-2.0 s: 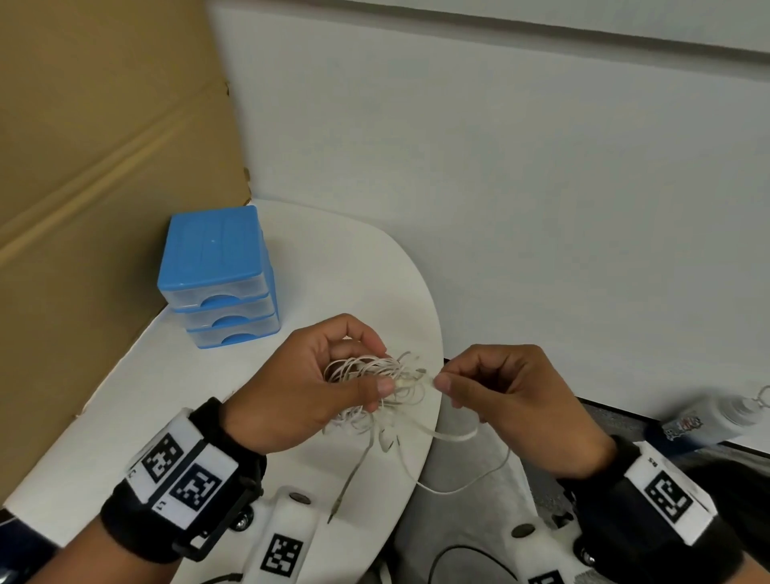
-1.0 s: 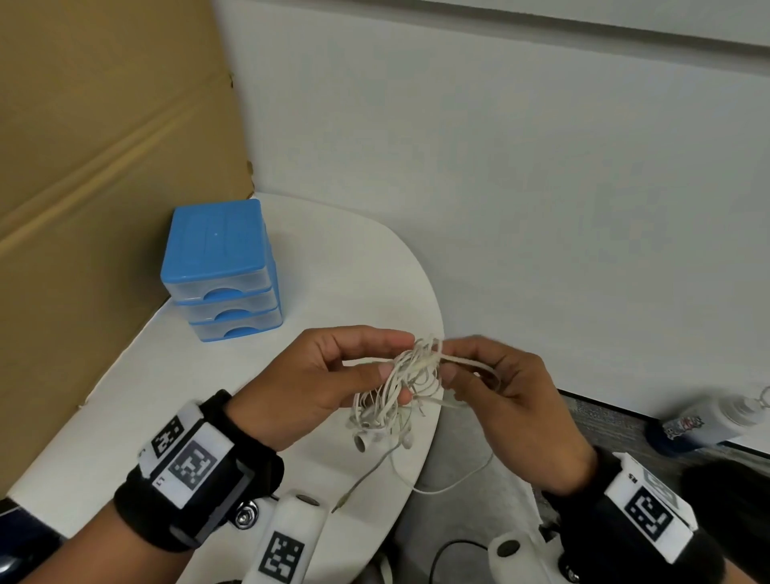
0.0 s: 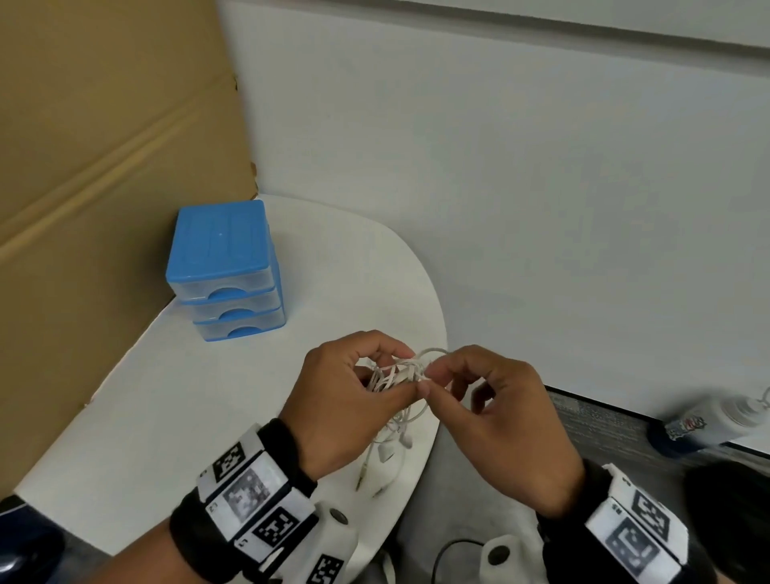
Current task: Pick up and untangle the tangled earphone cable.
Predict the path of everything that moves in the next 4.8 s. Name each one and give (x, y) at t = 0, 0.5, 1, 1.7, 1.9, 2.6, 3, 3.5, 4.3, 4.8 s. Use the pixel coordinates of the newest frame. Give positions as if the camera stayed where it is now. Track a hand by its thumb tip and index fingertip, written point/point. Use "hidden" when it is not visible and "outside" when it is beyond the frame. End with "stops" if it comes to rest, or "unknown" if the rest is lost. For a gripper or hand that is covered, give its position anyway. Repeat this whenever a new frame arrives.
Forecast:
tangled white earphone cable: (398, 391) (395, 400) (355, 372) (398, 389) (373, 387) (359, 352) (364, 350) (377, 365) (402, 363) (390, 351)
left hand: (424, 385)/(417, 362) (412, 373)/(402, 357) (363, 345)/(355, 337) (418, 392)/(423, 372) (384, 367)/(378, 349) (364, 320)/(359, 306) (367, 321)/(365, 306) (373, 334)/(344, 354) (420, 369)/(415, 335) (398, 336)/(393, 321)
right hand: (419, 387)/(428, 393) (417, 381)/(426, 384) (459, 367)/(441, 387) (429, 389)/(418, 406) (438, 393)/(436, 403) (418, 393)/(440, 346) (418, 377)/(422, 399) (398, 398)/(414, 400) (434, 375)/(434, 348) (425, 378)/(426, 387)

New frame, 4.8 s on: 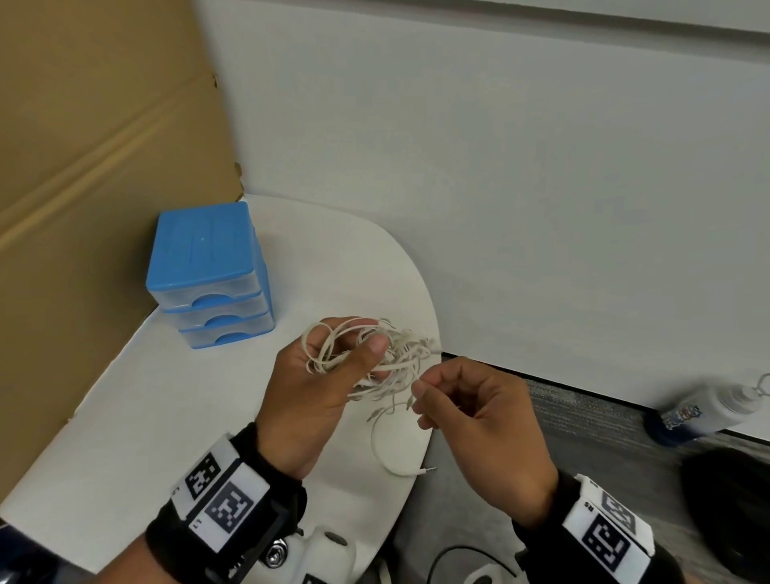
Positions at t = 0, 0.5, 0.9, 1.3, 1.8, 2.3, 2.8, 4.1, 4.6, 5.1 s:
tangled white earphone cable: (378, 359) (395, 377) (404, 420) (379, 403) (272, 336) (279, 367) (259, 362) (234, 283) (242, 278) (208, 269)
left hand: (385, 344)/(380, 328) (400, 366)/(411, 356) (421, 413)/(432, 413) (395, 403)/(404, 396) (290, 292)/(250, 335) (308, 307)/(287, 334) (279, 313)/(251, 339) (194, 234)/(220, 244) (211, 250)/(237, 249) (219, 252)/(227, 252)
right hand: (415, 386)/(417, 395) (430, 380)/(448, 360) (423, 374)/(425, 411) (504, 340)/(503, 347) (403, 308)/(416, 309) (488, 151)/(492, 158) (351, 318)/(359, 333) (321, 288)/(288, 327) (301, 324)/(326, 284) (246, 329)/(269, 304)

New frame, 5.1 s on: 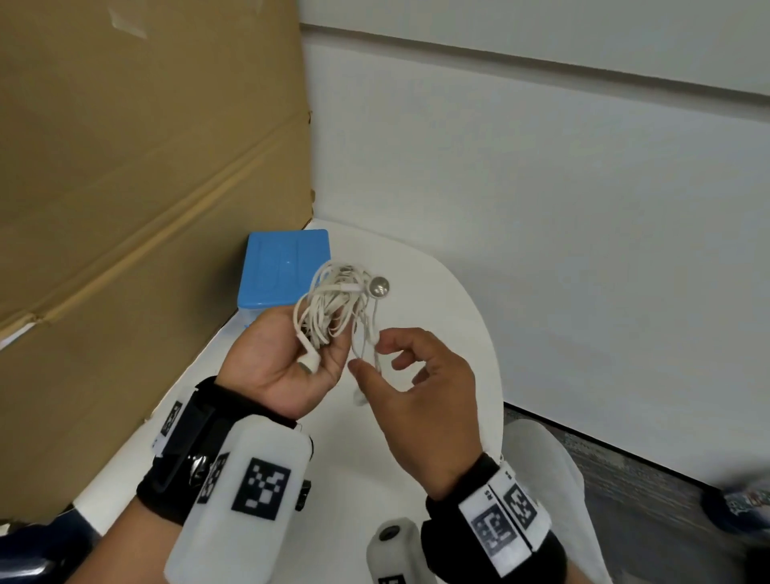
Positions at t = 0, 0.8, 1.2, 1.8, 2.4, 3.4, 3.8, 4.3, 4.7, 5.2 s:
tangled white earphone cable: (336, 305) (364, 321) (380, 334) (382, 341) (375, 367) (378, 355) (370, 342) (347, 335) (301, 332) (312, 354)
left hand: (349, 290)/(353, 290) (356, 289)/(376, 290) (387, 315)/(386, 300) (389, 323)/(385, 304) (391, 355)/(397, 337) (382, 337)/(385, 344) (380, 318)/(381, 326) (363, 315)/(360, 323) (315, 314)/(312, 321) (329, 331)/(327, 336)
right hand: (353, 363)/(374, 340) (401, 342)/(392, 345) (409, 363)/(411, 336) (415, 364)/(416, 322) (412, 352)/(425, 274) (460, 293)/(460, 289) (472, 169)/(469, 173) (482, 75)/(504, 92) (524, 228)/(540, 231) outside/(653, 16)

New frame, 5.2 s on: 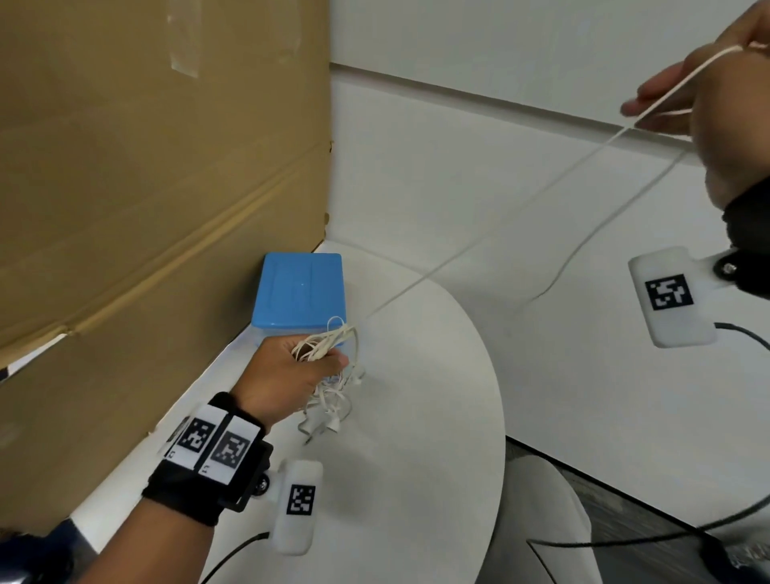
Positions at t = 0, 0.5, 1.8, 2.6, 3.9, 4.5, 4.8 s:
tangled white earphone cable: (328, 379) (363, 370) (384, 392) (387, 417) (368, 375) (362, 396) (365, 421)
left hand: (343, 356)/(342, 361) (374, 348)/(382, 340) (392, 350)/(393, 371) (408, 366)/(413, 348) (343, 356)/(353, 358) (383, 351)/(362, 386) (390, 401)/(380, 411)
right hand: (686, 79)/(665, 90) (485, 355)/(472, 352) (446, 337)/(437, 336) (409, 372)/(403, 333) (540, 206)/(521, 247) (476, 155)/(496, 55) (513, 148)/(500, 2)

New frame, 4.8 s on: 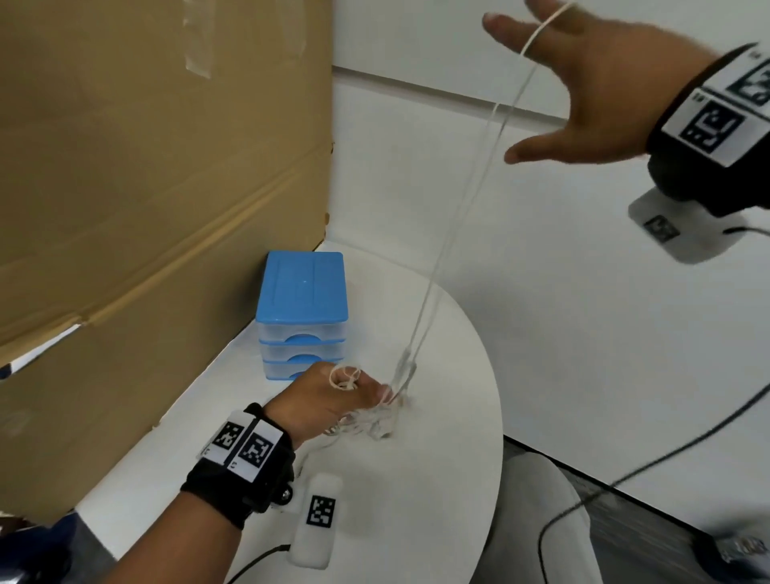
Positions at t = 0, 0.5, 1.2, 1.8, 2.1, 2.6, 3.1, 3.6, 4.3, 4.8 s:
tangled white earphone cable: (371, 409) (352, 427) (341, 374) (360, 360) (362, 355) (387, 375) (393, 380) (382, 369) (409, 372) (398, 361)
left hand: (394, 391)/(384, 403) (366, 378)/(362, 412) (351, 360)/(355, 355) (374, 371)/(374, 354) (358, 349)/(370, 343) (405, 352)/(387, 357) (395, 344)/(383, 362) (392, 341)/(382, 324) (389, 341)/(400, 346) (392, 348)/(406, 328)
right hand: (512, 148)/(501, 10) (538, 39)/(593, 31) (452, 349)/(446, 347) (392, 329)/(395, 344) (388, 332)/(393, 334) (392, 333)/(395, 356) (409, 375)/(419, 370) (421, 347)/(430, 359) (431, 319)/(431, 335) (417, 334)/(428, 352)

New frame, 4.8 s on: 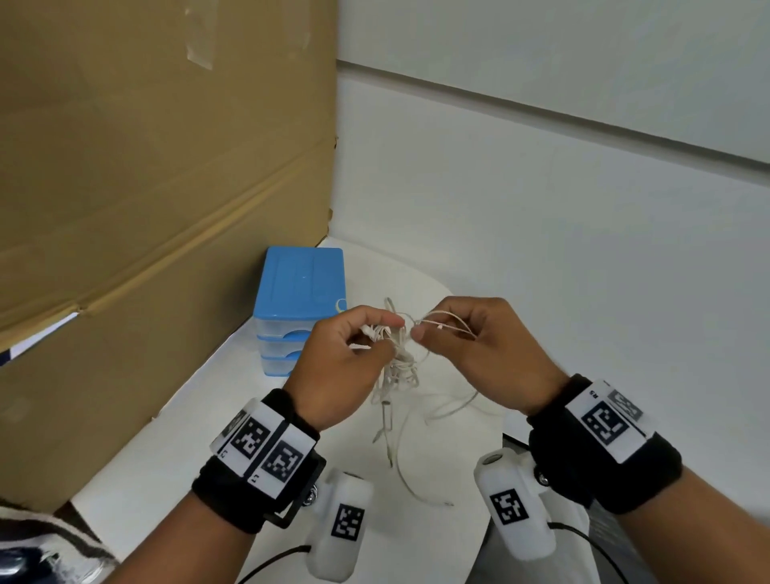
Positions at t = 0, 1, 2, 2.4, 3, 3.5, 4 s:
tangled white earphone cable: (396, 355) (416, 333) (404, 343) (401, 360) (414, 364) stops
left hand: (390, 342)/(405, 323) (431, 373)/(391, 292) (397, 336)/(392, 292) (406, 332)/(400, 294) (408, 350)/(406, 307) (424, 358)/(404, 309) (411, 348)/(407, 306)
right hand: (416, 328)/(426, 347) (438, 308)/(444, 325) (430, 319)/(415, 338) (420, 351)/(416, 350) (428, 327)/(430, 348) (427, 345)/(419, 363) (433, 336)/(425, 356)

